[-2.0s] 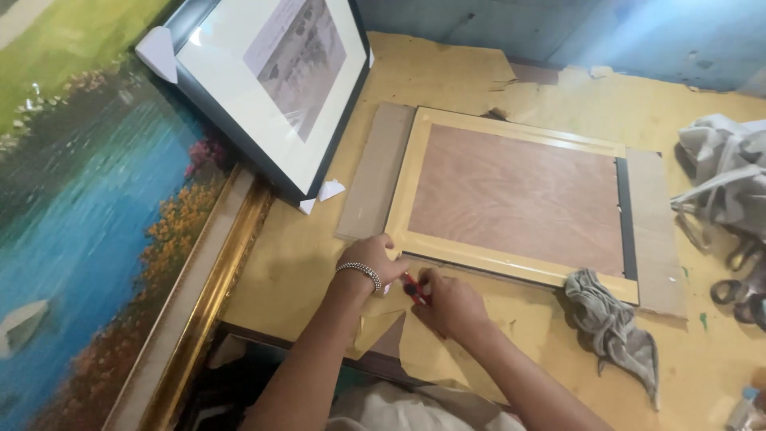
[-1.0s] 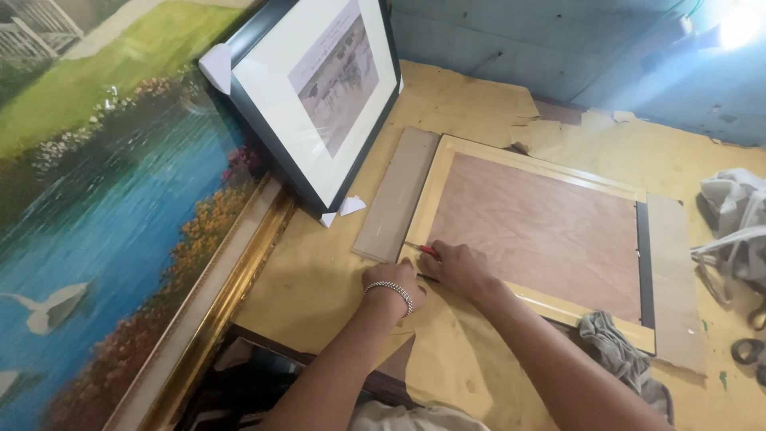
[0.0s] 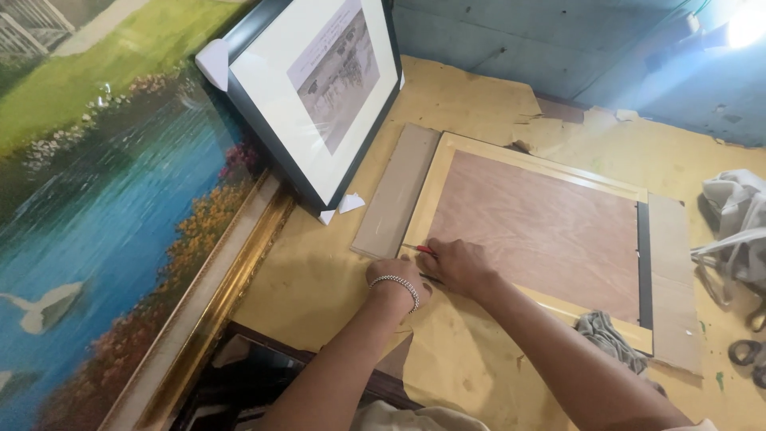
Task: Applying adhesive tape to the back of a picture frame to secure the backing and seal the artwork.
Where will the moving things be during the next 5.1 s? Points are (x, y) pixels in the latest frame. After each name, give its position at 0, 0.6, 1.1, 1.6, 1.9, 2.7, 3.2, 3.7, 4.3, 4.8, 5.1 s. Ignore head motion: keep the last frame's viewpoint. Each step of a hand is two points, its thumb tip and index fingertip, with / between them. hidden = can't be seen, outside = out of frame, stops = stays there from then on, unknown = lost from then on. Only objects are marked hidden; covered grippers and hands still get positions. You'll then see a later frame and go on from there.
red utility knife: (426, 250) (424, 248) (450, 257) (480, 258) (485, 273) (488, 311) (490, 336) stops
roll of tan adhesive tape: hidden hidden hidden (401, 268) (372, 261) (473, 332) (556, 376) (548, 393) stops
small grey cloth rag: (608, 339) (608, 339) (608, 339) (608, 339) (608, 339) (608, 339) (638, 387) (617, 264) (517, 244) (501, 229) (484, 199)
left hand: (424, 284)/(401, 270) (419, 281)/(399, 270) (412, 281)/(398, 262) (410, 286)/(393, 245) (364, 245)/(357, 241) (484, 361)/(503, 325) (540, 411)/(577, 398) (463, 285)/(462, 264) (427, 295)/(418, 256) (424, 264)/(417, 243) (421, 248)/(419, 226)
right hand: (419, 256)/(434, 258) (419, 253)/(434, 257) (443, 263)/(460, 267) (470, 263)/(479, 268) (474, 278)/(483, 294) (519, 310)/(482, 283) (600, 367)/(621, 346) (564, 263)/(566, 237) (433, 256)/(426, 242) (436, 254)/(426, 239) (440, 203)/(433, 189)

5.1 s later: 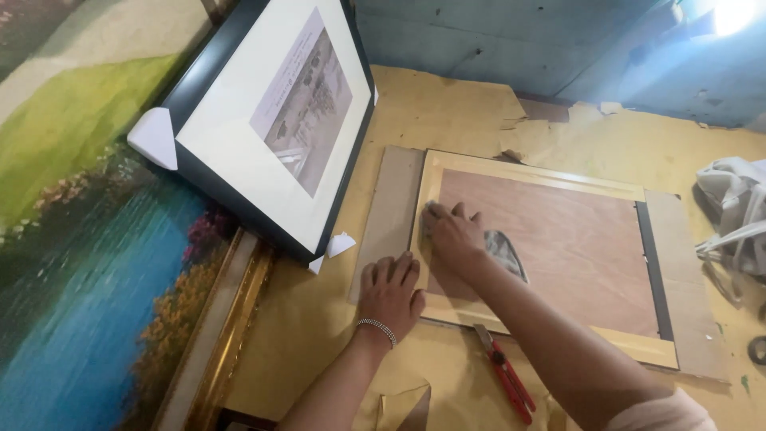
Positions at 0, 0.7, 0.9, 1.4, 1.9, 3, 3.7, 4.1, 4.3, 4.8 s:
small grey cloth rag: (493, 249) (487, 254) (481, 197) (489, 272) (493, 289) (500, 286) (498, 285) (491, 226) (502, 253) (485, 190)
left hand: (422, 293)/(416, 266) (418, 291)/(413, 261) (419, 293)/(414, 262) (423, 295)/(400, 266) (413, 315)/(358, 280) (412, 311)/(354, 280) (415, 307)/(407, 269) (430, 293)/(416, 276) (427, 254)/(413, 230) (421, 241)/(416, 216)
right hand: (435, 235)/(424, 219) (417, 251)/(415, 214) (432, 189)/(422, 167) (421, 289)/(407, 263) (427, 304)/(405, 279) (430, 281)/(425, 258) (428, 287)/(418, 262) (437, 213)/(429, 198) (425, 252)/(424, 235) (442, 169)/(432, 160)

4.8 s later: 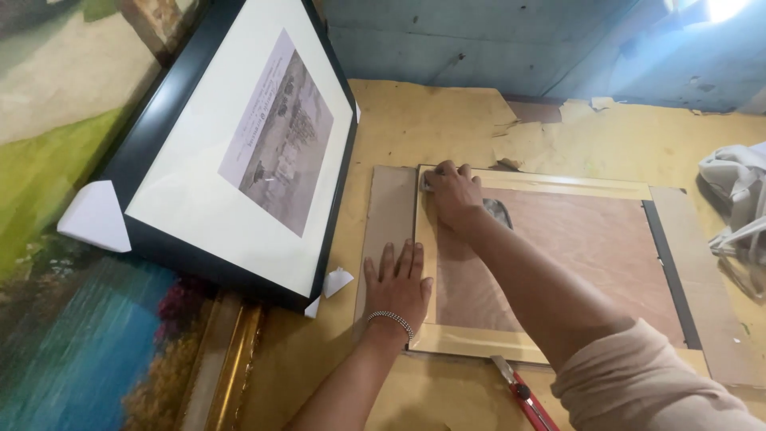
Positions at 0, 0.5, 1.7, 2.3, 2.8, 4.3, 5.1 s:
picture frame with plywood backing: (548, 263) (548, 263) (557, 274) (567, 274) (576, 250) (695, 187) (589, 280)
small grey cloth rag: (488, 211) (536, 287) outside stops
left hand: (427, 277)/(418, 248) (433, 285)/(422, 255) (591, 345)/(581, 347) (584, 361)/(570, 363) (556, 354)/(543, 352) (522, 227)/(487, 236) (475, 280)/(435, 298)
right hand: (439, 189)/(426, 180) (450, 282)/(437, 260) (591, 267)/(589, 241) (538, 207)/(535, 188) (564, 157)/(575, 150) outside (706, 359)/(657, 343)

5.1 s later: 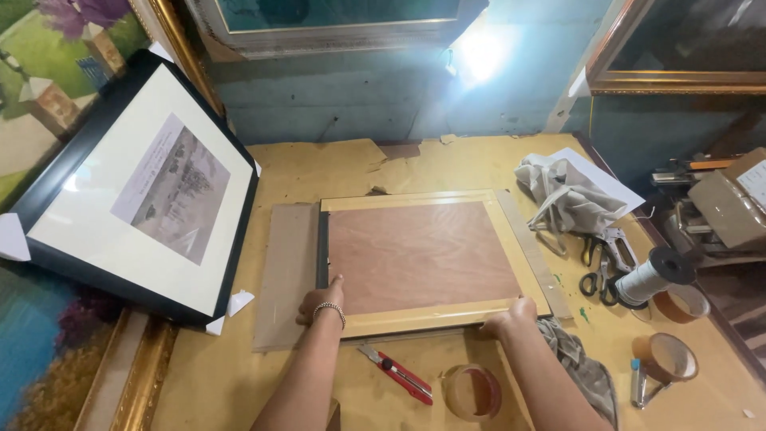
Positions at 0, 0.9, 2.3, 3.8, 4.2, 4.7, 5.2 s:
roll of tan adhesive tape: (472, 391) (476, 398) (374, 315) (365, 296) (333, 299) (317, 303) (334, 296)
left hand: (343, 277)/(320, 301) outside/(489, 413) (354, 341)/(373, 336) (351, 327)/(364, 319) (322, 325)/(323, 321) (333, 312)/(310, 302) (339, 304)/(330, 280)
right hand: (511, 300)/(489, 301) (519, 339)/(509, 337) (402, 333)/(397, 292) (376, 277)/(373, 273) (346, 283)/(337, 265) (339, 245)/(338, 242) (334, 203)/(339, 210)

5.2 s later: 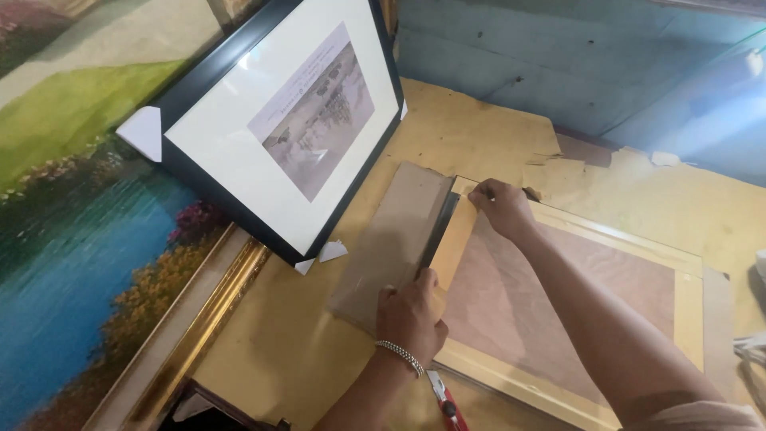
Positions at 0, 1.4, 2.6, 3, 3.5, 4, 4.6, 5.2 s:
left hand: (432, 323)/(434, 293) (438, 299)/(429, 301) (421, 339)/(411, 331) (415, 356)/(403, 356) (414, 357)/(402, 355) (416, 359)/(402, 358) (406, 362)/(398, 353) (419, 377)/(400, 349)
right hand: (476, 193)/(478, 202) (456, 189)/(466, 195) (452, 189)/(463, 196) (447, 188)/(462, 197) (448, 187)/(462, 195) (438, 214)/(458, 185) (397, 326)/(430, 264) (430, 343)/(463, 298)

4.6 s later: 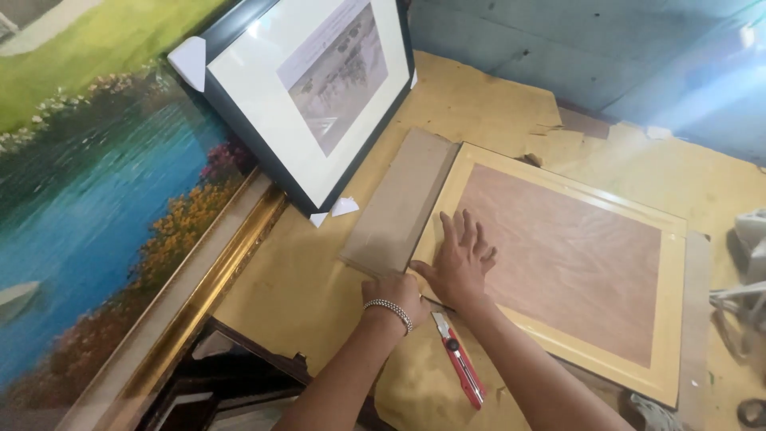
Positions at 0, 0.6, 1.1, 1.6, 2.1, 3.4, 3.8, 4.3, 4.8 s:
red utility knife: (458, 359) (458, 359) (477, 352) (445, 270) (432, 271) (457, 279) (475, 280) (472, 352) outside
roll of tan adhesive tape: hidden hidden hidden hidden hidden hidden (401, 293) (432, 303) (534, 389)
small grey cloth rag: (653, 414) (653, 414) (653, 414) (653, 414) (653, 414) (653, 414) (653, 414) (653, 414) outside
left hand: (419, 298)/(410, 294) (433, 306)/(413, 288) (430, 320)/(414, 288) (426, 328)/(409, 296) (433, 324)/(413, 293) (427, 318)/(410, 292) (419, 311)/(401, 275) (437, 329)/(440, 290) (511, 429)/(547, 408)
right hand: (409, 270)/(442, 213) (440, 286)/(472, 244) (471, 375)/(478, 370) (437, 279)/(450, 285) (423, 277)/(439, 281) (445, 286)/(458, 295) (462, 291)/(474, 289) (478, 359)/(483, 337) (604, 415)/(627, 414)

